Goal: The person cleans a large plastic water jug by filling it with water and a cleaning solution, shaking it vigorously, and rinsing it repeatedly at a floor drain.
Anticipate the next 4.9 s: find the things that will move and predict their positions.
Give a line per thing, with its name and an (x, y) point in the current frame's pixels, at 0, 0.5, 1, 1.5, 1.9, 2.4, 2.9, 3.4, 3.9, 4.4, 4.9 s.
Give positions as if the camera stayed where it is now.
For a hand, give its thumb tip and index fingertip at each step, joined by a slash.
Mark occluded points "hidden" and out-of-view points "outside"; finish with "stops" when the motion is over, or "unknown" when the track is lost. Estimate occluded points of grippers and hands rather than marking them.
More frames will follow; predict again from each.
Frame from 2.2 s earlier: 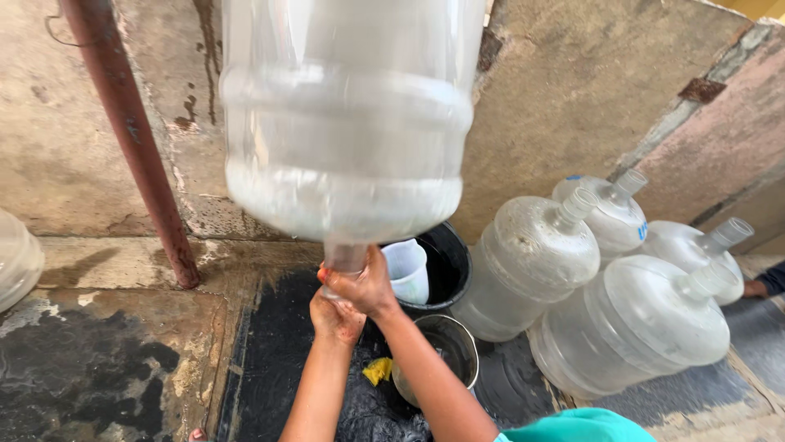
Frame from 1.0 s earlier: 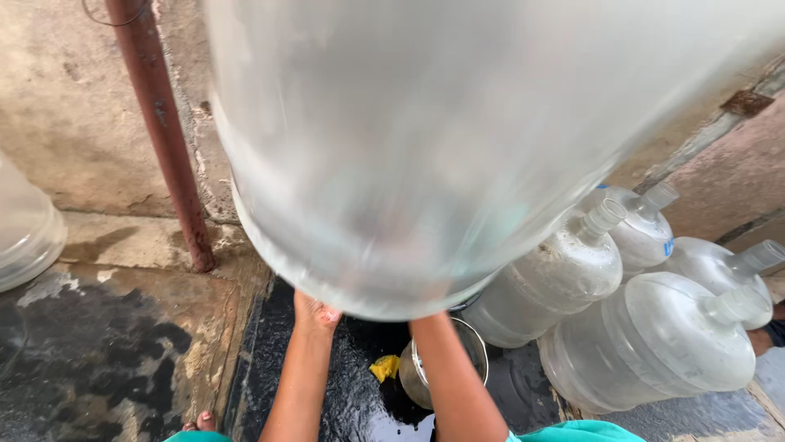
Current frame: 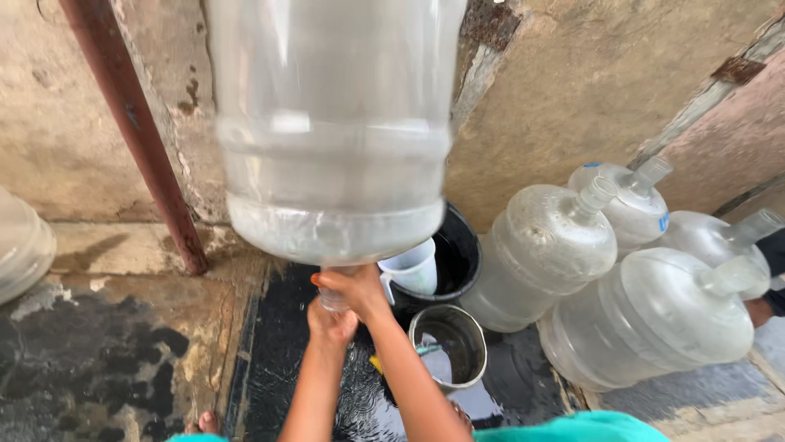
large clear plastic water jug: (336, 110) (325, 92) (383, 150) (430, 184) (410, 190) (270, 240) (277, 269) (265, 266) (275, 253) (283, 262) (287, 276)
white plastic mug: (411, 268) (411, 268) (411, 268) (411, 268) (411, 268) (411, 268) (411, 268) (398, 266) (412, 222) (422, 249) (373, 173)
left hand: (328, 288)/(342, 273) (323, 281)/(337, 269) (346, 285)/(356, 281) (442, 354)/(441, 334) (378, 308)/(381, 308) (309, 301)/(355, 272) (312, 312)/(373, 285) (297, 219)/(217, 198) (288, 232)/(258, 211) (303, 235)/(278, 210) (319, 228)/(268, 198)
right hand: (329, 279)/(336, 256) (314, 251)/(320, 236) (345, 272)/(347, 260) (406, 276)/(409, 256) (410, 280)/(419, 251) (346, 255)/(356, 209) (287, 227)/(301, 182) (405, 274)/(391, 247) (444, 225)/(439, 229) (422, 249)/(430, 243) (394, 182)/(411, 172)

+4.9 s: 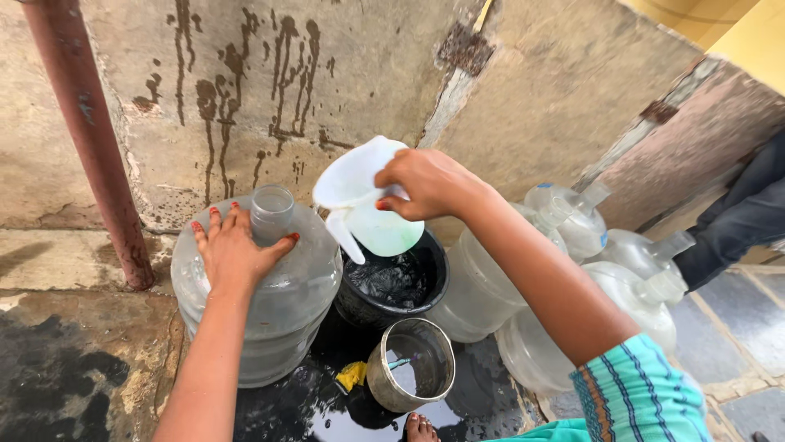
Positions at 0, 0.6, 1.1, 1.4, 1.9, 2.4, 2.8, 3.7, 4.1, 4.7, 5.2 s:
large clear plastic water jug: (258, 292) (253, 295) (254, 294) (247, 291) (257, 285) (236, 291) (247, 294) (243, 197) (255, 240) (369, 196) (395, 186)
white plastic mug: (370, 199) (347, 197) (364, 205) (341, 184) (385, 262) (375, 277) stops
left hand: (294, 244)/(240, 210) (297, 242)/(249, 207) (304, 258)/(238, 211) (307, 261)/(235, 212) (181, 263)/(180, 250) (181, 369)/(189, 365) (199, 369)/(209, 362) (29, 280)/(34, 226) (298, 132)/(224, 77) (482, 293)/(488, 189) (505, 273)/(525, 182)
right hand: (384, 206)/(400, 198) (349, 204)/(349, 192) (370, 207)/(360, 193) (337, 197)/(337, 183) (384, 274)/(392, 270) (258, 243)/(281, 186) (250, 201)/(269, 178) (500, 139)/(499, 142) (335, 321)/(327, 313) (314, 320)/(307, 308) (327, 301)/(321, 287)

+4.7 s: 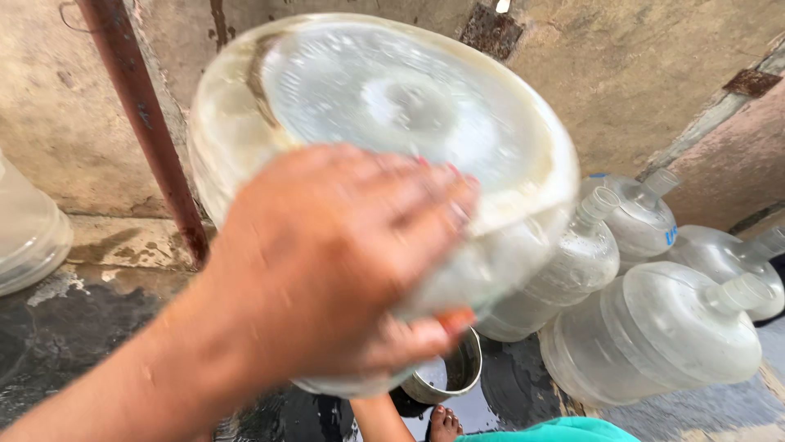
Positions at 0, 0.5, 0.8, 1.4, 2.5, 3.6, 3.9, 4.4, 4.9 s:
large clear plastic water jug: (383, 190) (408, 179) (454, 217) (618, 270) (690, 290) (562, 106) (385, 177) (406, 154) (355, 112)
left hand: (449, 304)/(448, 186) (482, 282)/(501, 177) (560, 402)/(636, 284) (408, 363)/(382, 302) (448, 322)/(445, 297) (361, 278)/(383, 269) (325, 291)/(344, 282) (316, 301)/(337, 293) (308, 291)/(332, 286)
right hand: (344, 311)/(340, 299) (356, 294)/(352, 279) (353, 322)/(344, 314) (426, 315)/(416, 305) (444, 335)/(451, 323) (407, 287)/(416, 269) (357, 305)/(367, 286) (343, 297)/(354, 276) (329, 268)/(339, 246)

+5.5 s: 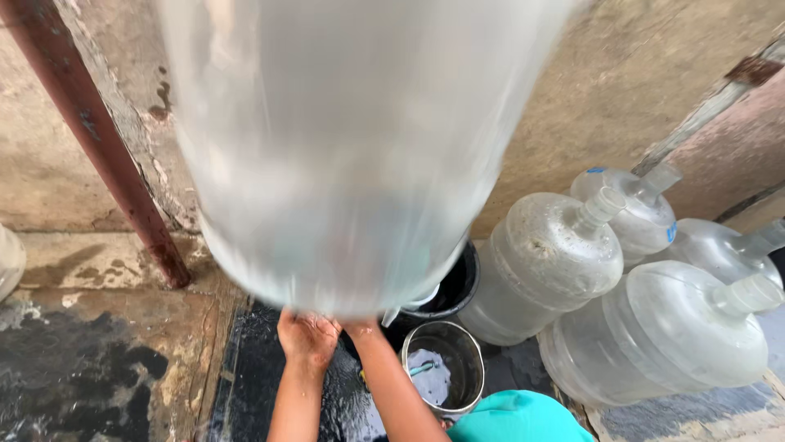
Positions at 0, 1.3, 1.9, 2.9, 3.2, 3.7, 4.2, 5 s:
large clear plastic water jug: (356, 129) (398, 113) (266, 110) (412, 97) (441, 96) (374, 102) (431, 112) (426, 71)
left hand: (297, 293)/(314, 289) (279, 294)/(299, 295) (181, 160)/(222, 121) (150, 201)/(262, 139) (162, 164)/(228, 134) (116, 176)/(232, 131) (112, 150)/(207, 128) (156, 157)/(220, 153)
right hand: (324, 288)/(335, 268) (360, 305)/(363, 284) (372, 272)/(390, 226) (404, 263)/(418, 241) (386, 281)/(396, 258) (389, 263)/(405, 236) (363, 280)/(371, 251) (381, 274)/(391, 238)

